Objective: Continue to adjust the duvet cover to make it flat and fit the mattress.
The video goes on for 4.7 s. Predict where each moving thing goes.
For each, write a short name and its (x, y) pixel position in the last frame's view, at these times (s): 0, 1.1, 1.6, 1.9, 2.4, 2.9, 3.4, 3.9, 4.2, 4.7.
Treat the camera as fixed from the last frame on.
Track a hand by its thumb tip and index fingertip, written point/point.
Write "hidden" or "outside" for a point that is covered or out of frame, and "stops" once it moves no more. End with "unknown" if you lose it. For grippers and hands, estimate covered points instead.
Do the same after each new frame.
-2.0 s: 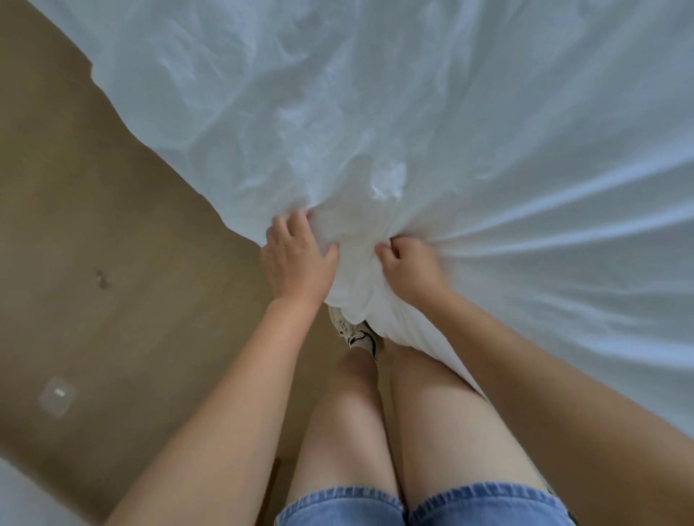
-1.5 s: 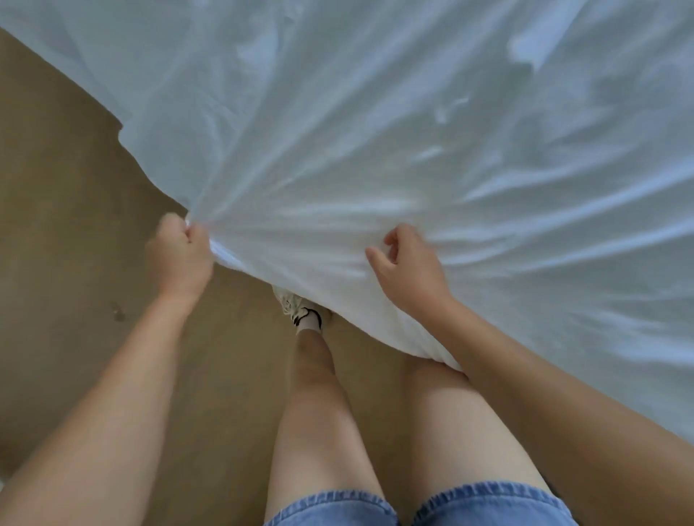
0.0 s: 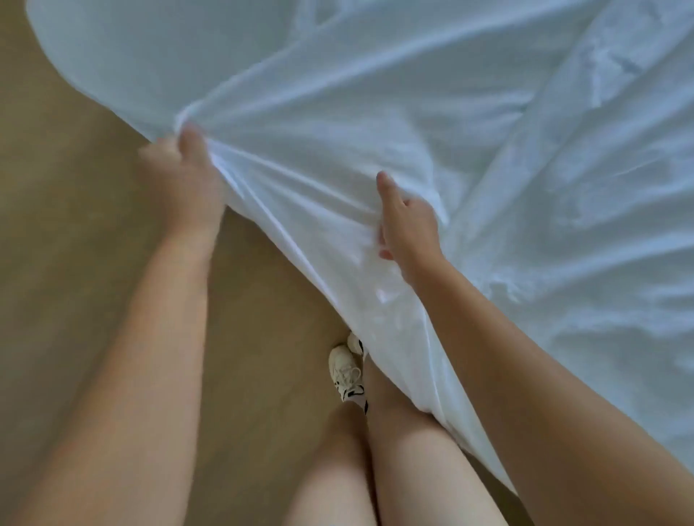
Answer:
white duvet in its cover: (445, 163) outside outside outside outside outside outside outside (492, 139) (492, 139)
left hand: (192, 130)/(212, 168) outside outside outside (108, 12)/(128, 26) outside/(105, 8) outside outside outside outside
right hand: (379, 169)/(386, 218) outside/(191, 5) outside outside outside outside outside outside outside outside

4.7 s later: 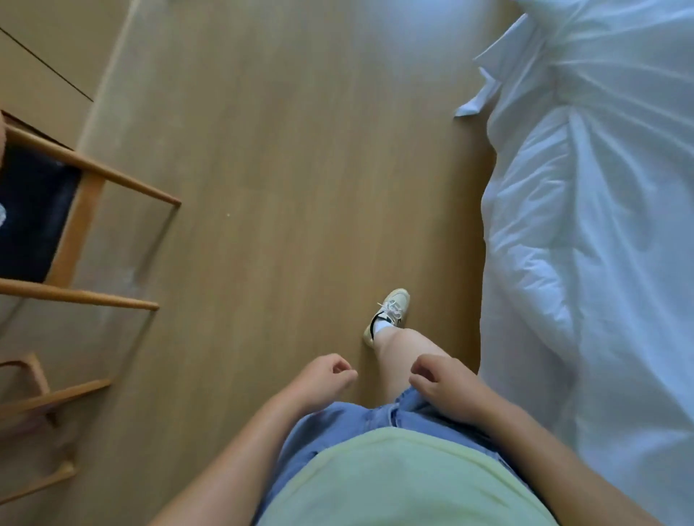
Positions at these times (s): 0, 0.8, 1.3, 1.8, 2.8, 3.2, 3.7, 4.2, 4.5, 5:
white duvet in its cover: (602, 239) (602, 239) (602, 239) (602, 239) (602, 239) (602, 239) outside outside outside outside
left hand: (352, 374)/(351, 378) outside outside outside outside outside outside outside outside outside
right hand: (411, 372)/(411, 376) outside outside outside outside outside outside outside outside outside

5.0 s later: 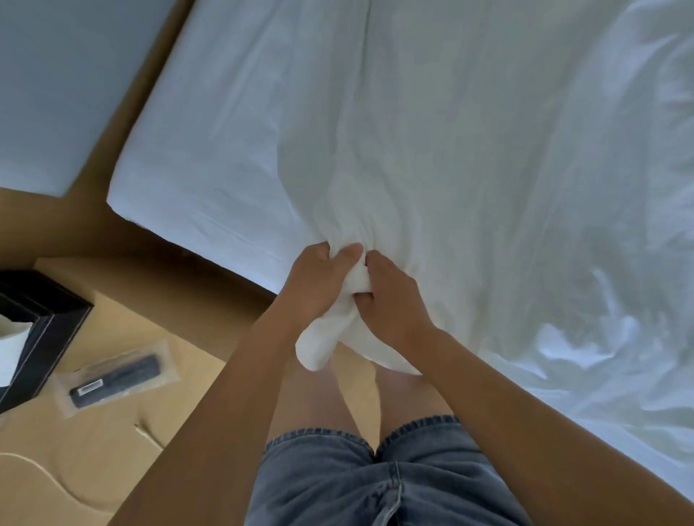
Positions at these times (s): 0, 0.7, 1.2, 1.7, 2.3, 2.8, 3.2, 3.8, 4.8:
white duvet in its cover: (488, 195) (306, 170) (299, 151) (321, 149) (317, 112) (329, 102) (342, 84) (336, 112) (359, 204)
left hand: (356, 239)/(361, 252) (147, 222)/(136, 244) (176, 207)/(167, 225) (201, 194)/(201, 194) (168, 108)/(165, 107) (149, 120)/(134, 138) (185, 93)/(179, 111) (156, 110)/(142, 110) (224, 261)/(242, 269)
right hand: (361, 283)/(359, 271) (168, 271)/(173, 259) (218, 203)/(232, 223) (253, 229)/(254, 250) (212, 125)/(260, 171) (188, 196)/(209, 183) (252, 251)/(256, 225) (221, 270)/(216, 249) (339, 343)/(324, 343)

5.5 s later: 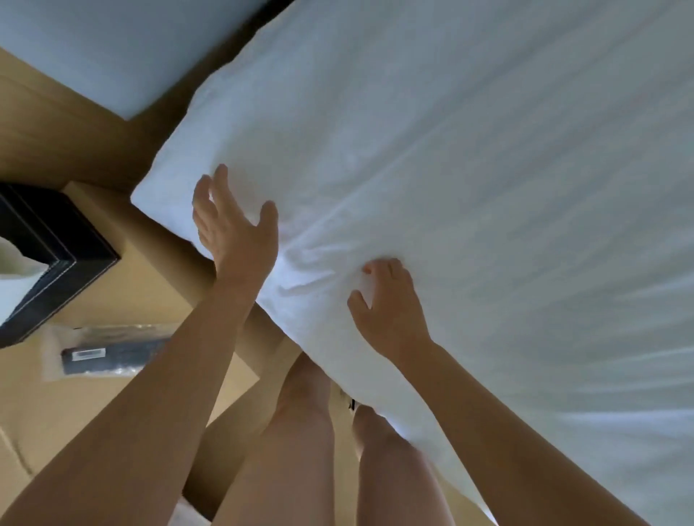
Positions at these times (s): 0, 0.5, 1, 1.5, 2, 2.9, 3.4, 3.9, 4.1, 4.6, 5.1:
white duvet in its cover: (466, 206) (431, 134) (457, 181) (452, 236) (470, 259) (483, 273) (520, 291) (580, 343) (616, 389) (645, 406) (651, 435)
left hand: (263, 202)/(213, 163) (224, 31)/(213, 55) (281, 166)/(277, 149) (336, 317)/(327, 324) (399, 372)/(362, 332) (430, 427)/(434, 431) (499, 479)/(465, 441) (490, 453)/(473, 435) (486, 458)/(476, 448) (495, 463)/(484, 442) (503, 496)/(501, 493)
right hand: (355, 291)/(363, 270) (323, 151)/(321, 167) (360, 328)/(361, 293) (404, 333)/(394, 330) (436, 373)/(426, 358) (449, 419)/(453, 414) (533, 473)/(503, 425) (534, 448)/(523, 442) (519, 490)/(511, 457) (548, 471)/(539, 464) (529, 483)/(507, 449)

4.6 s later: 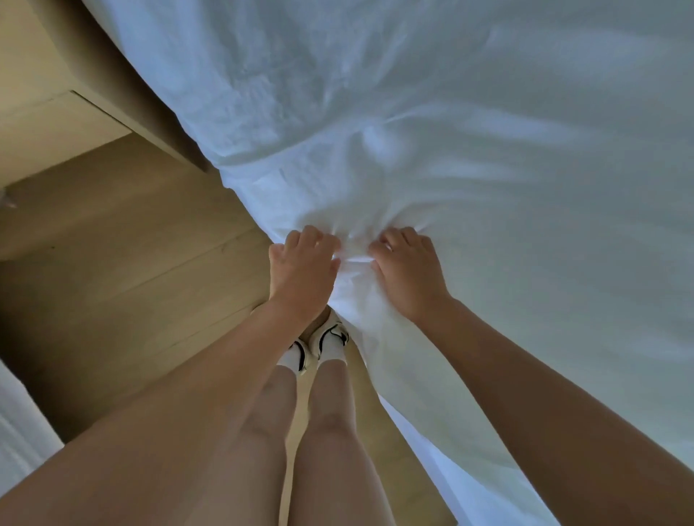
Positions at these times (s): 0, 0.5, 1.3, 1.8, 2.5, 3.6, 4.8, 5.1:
white duvet in its cover: (488, 184) (484, 193) (491, 256) (501, 306) (481, 309) (551, 365) outside (591, 497)
left hand: (337, 251)/(334, 236) (329, 256)/(329, 261) (409, 340)/(397, 338) (388, 394)/(385, 378) (360, 323)/(371, 331) (411, 397)/(407, 409) outside/(549, 520) outside
right hand: (390, 272)/(382, 262) (364, 266)/(352, 232) (433, 421)/(444, 365) (427, 445)/(408, 429) (435, 389)/(429, 383) (499, 453)/(508, 468) outside outside

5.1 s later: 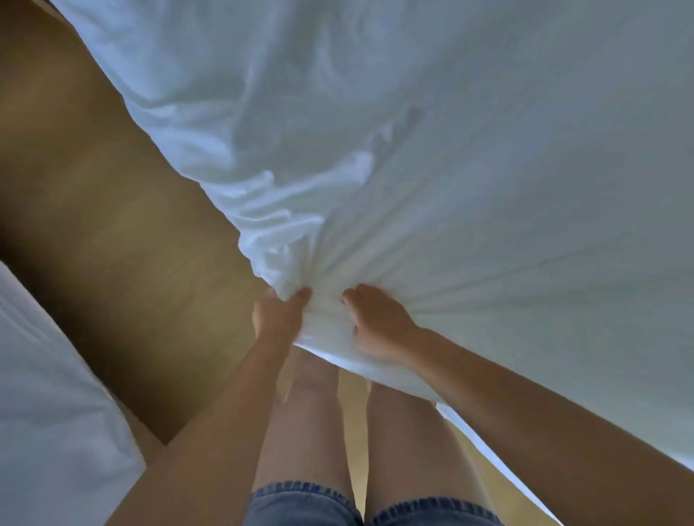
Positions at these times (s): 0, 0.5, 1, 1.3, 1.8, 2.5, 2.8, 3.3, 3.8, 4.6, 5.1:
white duvet in its cover: (445, 184) (455, 186) (436, 190) (439, 196) (495, 214) (621, 260) (555, 312) (477, 266) (466, 273) (486, 287) (506, 314)
left hand: (312, 291)/(299, 296) (319, 239)/(322, 244) (292, 245)/(311, 273) (297, 280)/(312, 299) (368, 324)/(364, 316) (535, 295)/(542, 288) (377, 407)/(375, 403) (352, 310)/(342, 316) (338, 316)/(331, 333) (385, 379)/(391, 381) (380, 398)/(383, 423)
right hand: (359, 321)/(346, 306) (392, 264)/(378, 222) (394, 223)/(380, 216) (407, 271)/(397, 261) (496, 354)/(499, 323) (619, 353)/(619, 335) outside/(496, 509) (419, 358)/(419, 326) (397, 283)/(385, 290) (451, 384)/(437, 379) (448, 402)/(442, 408)

